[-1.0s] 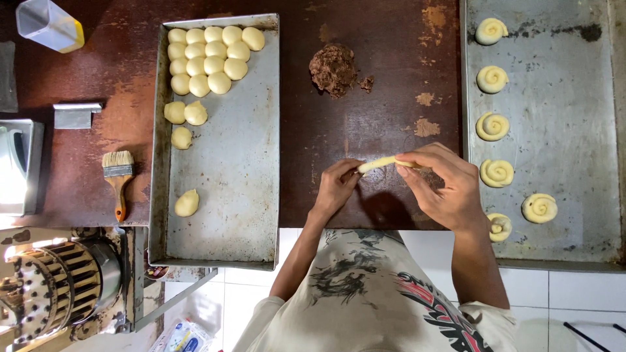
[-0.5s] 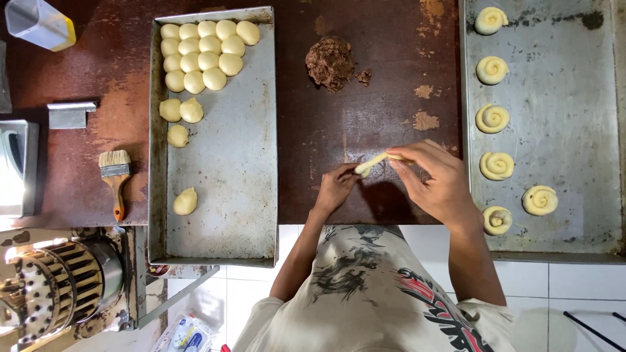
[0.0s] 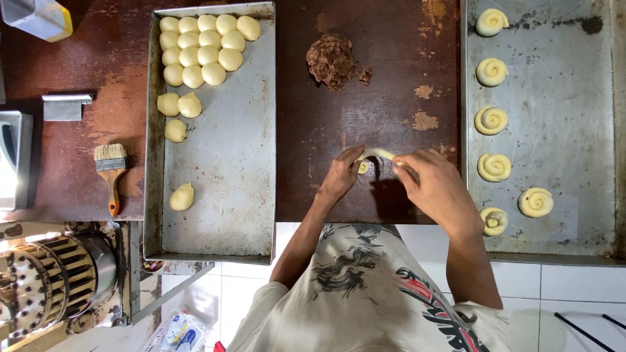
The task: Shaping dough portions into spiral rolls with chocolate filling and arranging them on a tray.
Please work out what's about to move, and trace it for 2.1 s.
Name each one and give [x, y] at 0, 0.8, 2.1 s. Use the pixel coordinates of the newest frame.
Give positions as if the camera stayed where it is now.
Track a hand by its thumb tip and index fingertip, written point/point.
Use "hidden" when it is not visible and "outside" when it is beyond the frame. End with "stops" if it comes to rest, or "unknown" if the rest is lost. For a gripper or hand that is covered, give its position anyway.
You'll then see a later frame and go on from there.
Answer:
strip of filled dough: [373, 155] [362, 164] [367, 167]
left hand: [360, 161]/[366, 146] [353, 167]/[351, 156] [365, 170]/[363, 145]
right hand: [396, 169]/[396, 160] [368, 156]/[360, 150] [376, 169]/[376, 160]

